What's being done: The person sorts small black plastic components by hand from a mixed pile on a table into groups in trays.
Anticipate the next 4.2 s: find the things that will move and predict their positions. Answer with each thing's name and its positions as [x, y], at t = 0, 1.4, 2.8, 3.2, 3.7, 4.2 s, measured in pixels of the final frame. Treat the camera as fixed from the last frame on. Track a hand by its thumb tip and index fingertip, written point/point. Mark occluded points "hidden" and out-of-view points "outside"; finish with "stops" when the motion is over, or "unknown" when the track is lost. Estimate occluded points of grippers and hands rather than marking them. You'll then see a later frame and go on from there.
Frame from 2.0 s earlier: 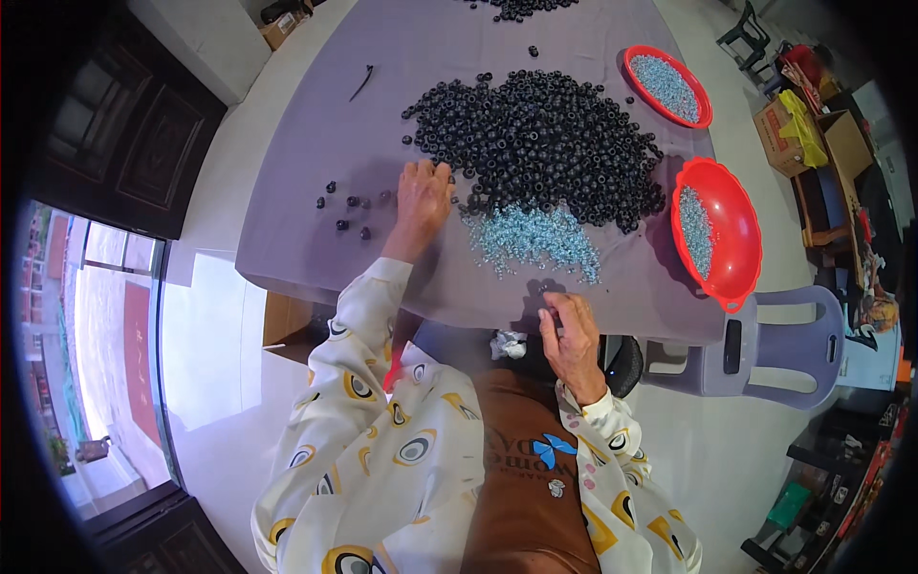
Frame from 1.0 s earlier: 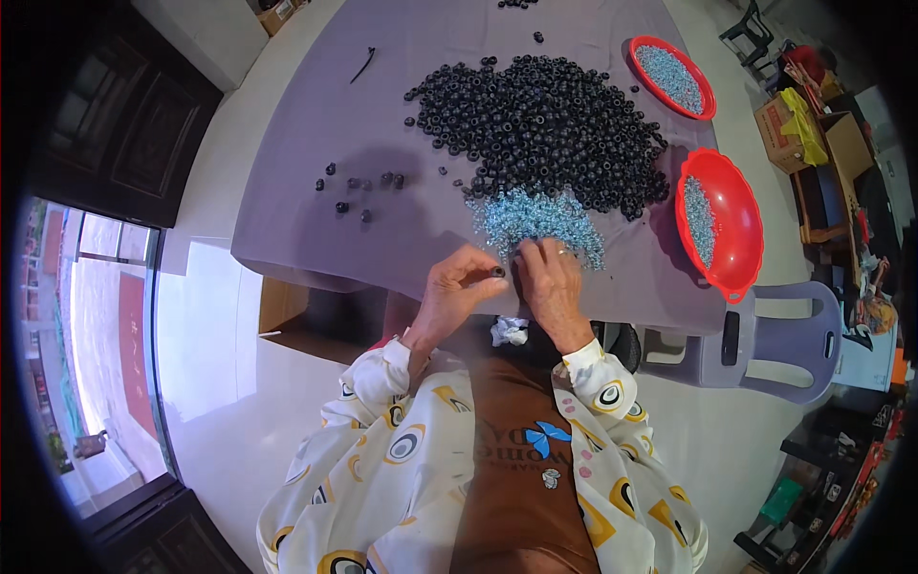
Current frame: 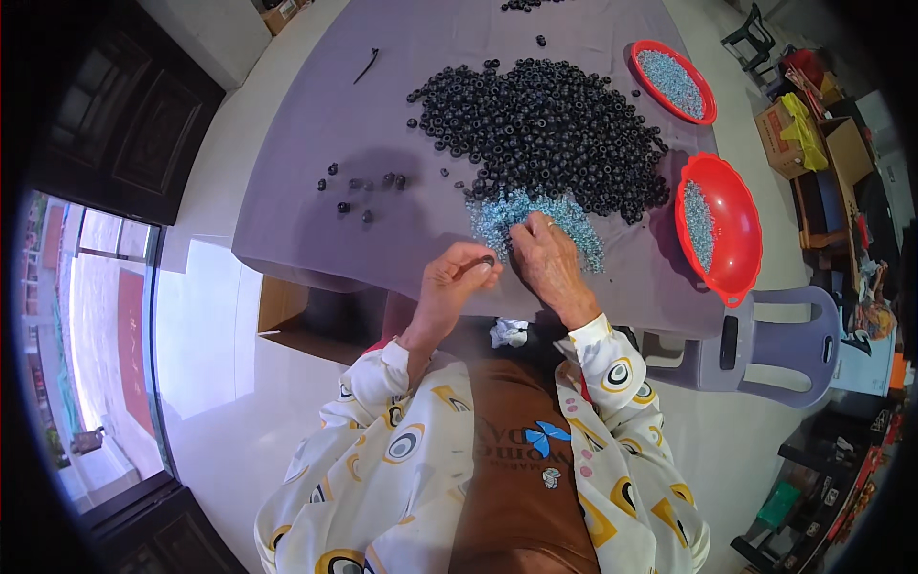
black plastic ring: [491, 260] [484, 262] [517, 265] [494, 256] [482, 268] [480, 264]
left hand: [486, 266]/[492, 255] [483, 270]/[480, 258] [517, 276]/[519, 260] [489, 262]/[494, 252] [479, 274]/[484, 263] [477, 270]/[481, 262]
right hand: [524, 245]/[522, 239] [518, 249]/[518, 241] [529, 268]/[532, 261] [533, 281]/[534, 266] [471, 175]/[469, 166] [466, 174]/[463, 173]

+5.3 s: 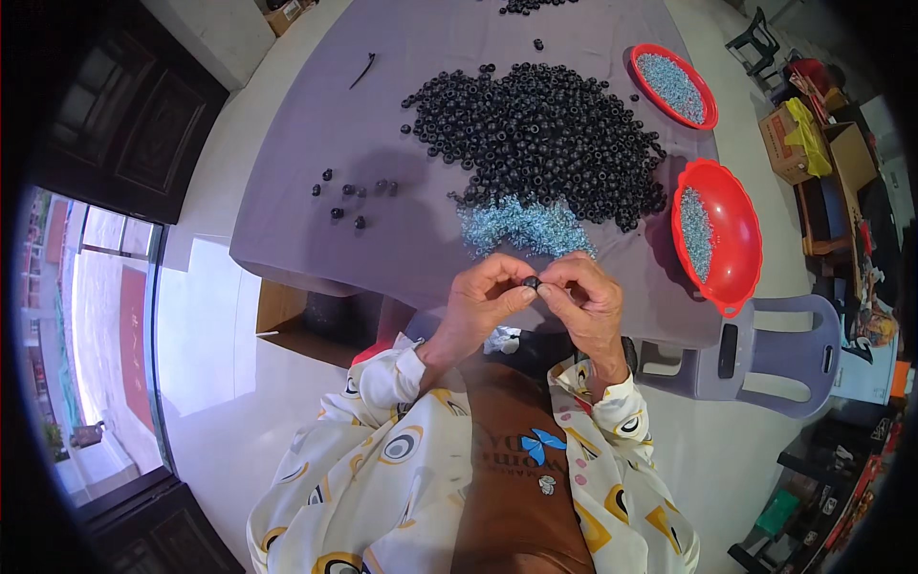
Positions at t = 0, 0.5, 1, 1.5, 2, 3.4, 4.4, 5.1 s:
black plastic ring: hidden hidden hidden hidden hidden hidden [481, 216] [507, 244]
left hand: [530, 293]/[530, 278] [521, 285]/[525, 274] [514, 281]/[521, 278] [514, 290]/[520, 290] [510, 293]/[517, 296] [479, 186]/[472, 181] [475, 218]/[485, 209] [503, 248]/[508, 240]
right hand: [544, 289]/[548, 279] [540, 281]/[540, 270] [520, 297]/[531, 268] [517, 292]/[530, 283] [509, 297]/[521, 291] [527, 280]/[530, 273] [515, 260]/[522, 258] [520, 253]/[523, 245]

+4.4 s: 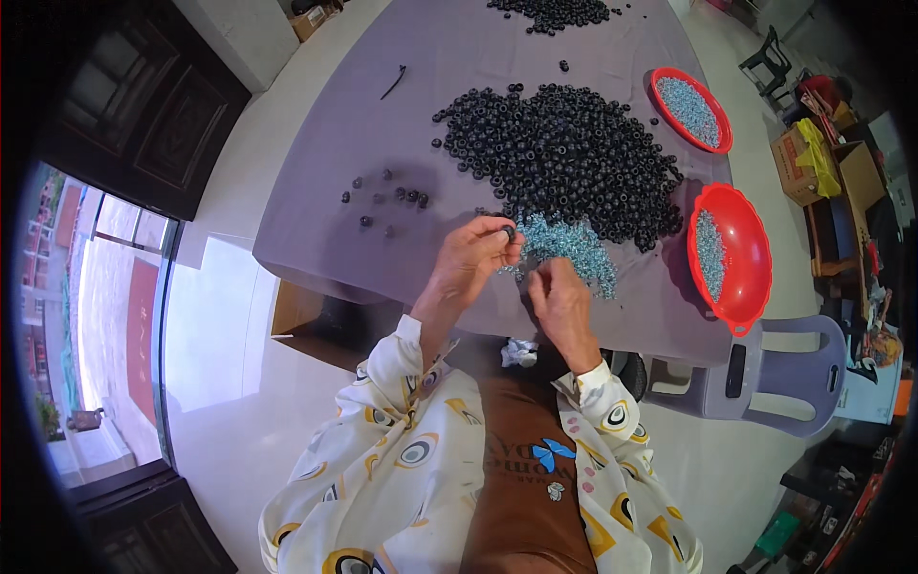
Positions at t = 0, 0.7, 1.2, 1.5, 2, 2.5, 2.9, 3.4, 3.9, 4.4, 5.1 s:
black plastic ring: [508, 231] [532, 260] [535, 270] [539, 269] [507, 250] [536, 286] [540, 313] [535, 344] [527, 329] [519, 298] [537, 287]
left hand: [503, 233]/[512, 224] [528, 263]/[533, 256] [533, 274]/[529, 267] [534, 272]/[533, 260] [503, 253]/[506, 243] [527, 285]/[537, 280] [532, 317]/[540, 310] [530, 347]/[536, 341] [520, 329]/[526, 324] [515, 302]/[520, 293] [536, 295]/[538, 285]
right hand: [538, 275]/[545, 273] [544, 268]/[548, 261] [541, 277]/[547, 276] [543, 278]/[549, 274] [553, 279]/[553, 273] [559, 278]/[567, 273] [548, 313]/[553, 312] [544, 348]/[548, 337] [538, 335]/[537, 326] [546, 279]/[548, 275] [552, 291]/[559, 287]

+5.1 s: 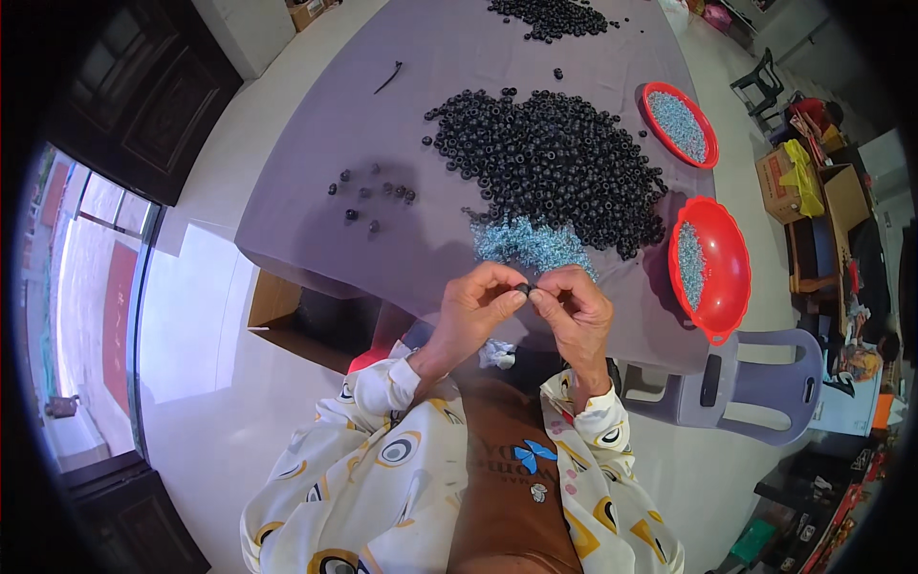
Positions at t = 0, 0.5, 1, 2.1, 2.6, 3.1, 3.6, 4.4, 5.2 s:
black plastic ring: hidden hidden hidden hidden [490, 211] [493, 222] [497, 237] [501, 256] [527, 262]
left hand: [521, 296]/[523, 286] [526, 297]/[526, 287] [528, 292]/[533, 287] [405, 211]/[404, 198] [490, 218]/[484, 208] [485, 196]/[489, 202] [495, 243]/[504, 230] [505, 266]/[499, 252] [530, 270]/[522, 261]
right hand: [536, 293]/[544, 290] [538, 298]/[542, 291] [528, 296]/[551, 285] [543, 295]/[548, 287] [524, 299]/[530, 293] [512, 279]/[520, 274] [535, 277]/[537, 270] [555, 262]/[553, 257] [542, 277]/[548, 270]

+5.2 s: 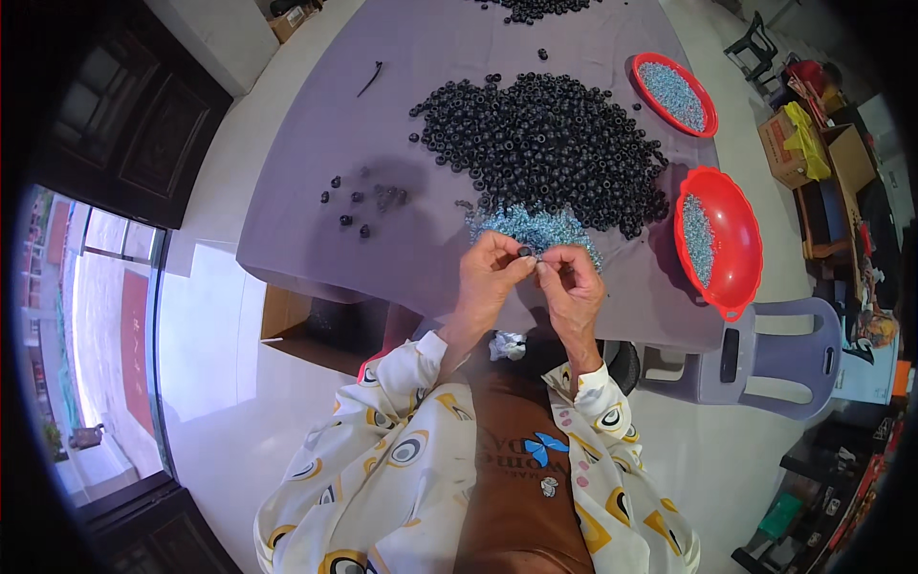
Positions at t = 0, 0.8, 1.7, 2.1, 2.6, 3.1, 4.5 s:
black plastic ring: [525, 251] [529, 253] [528, 259] [519, 260] [523, 259] [519, 265] [516, 271]
small light blue insert: [538, 260] [542, 261] [542, 267] [535, 267] [538, 266] [535, 274] [533, 283]
left hand: [529, 259]/[520, 251] [534, 263]/[524, 252] [535, 268]/[526, 259] [528, 266]/[518, 258] [529, 266]/[519, 257] [523, 273]/[514, 266] [522, 275]/[513, 270]
right hand: [541, 265]/[547, 258] [540, 267]/[548, 264] [541, 271]/[550, 270] [542, 271]/[545, 268] [543, 269]/[539, 267] [542, 279]/[547, 275] [540, 283]/[542, 281]

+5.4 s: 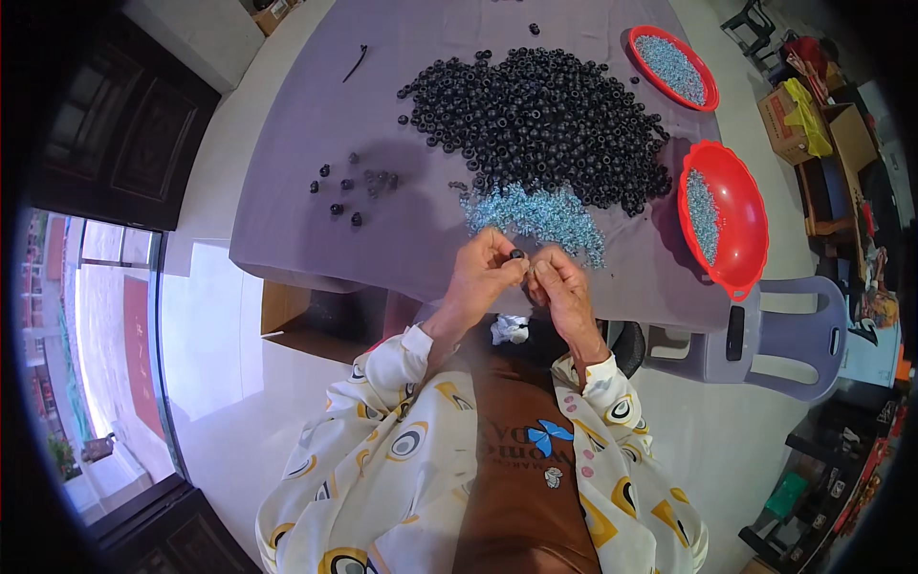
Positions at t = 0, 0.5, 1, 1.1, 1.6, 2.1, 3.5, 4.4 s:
black plastic ring: [516, 254] [519, 247] [519, 250] [518, 254] [528, 275] [524, 280] [523, 270] [539, 277]
small light blue insert: [548, 260] [556, 257] [553, 254] [553, 256] [543, 272] [534, 285] hidden hidden
left hand: [523, 262]/[513, 255] [515, 245]/[510, 240] [520, 259]/[517, 245] [519, 265]/[515, 251] [529, 283]/[526, 271] [525, 291]/[521, 278] [520, 278]/[522, 267] [537, 287]/[537, 274]
right hand: [542, 259]/[537, 278] [556, 260]/[563, 260] [559, 258]/[561, 252] [559, 259]/[561, 252] [548, 272]/[551, 264] [542, 284]/[543, 279] [615, 222]/[620, 224] [551, 274]/[558, 274]

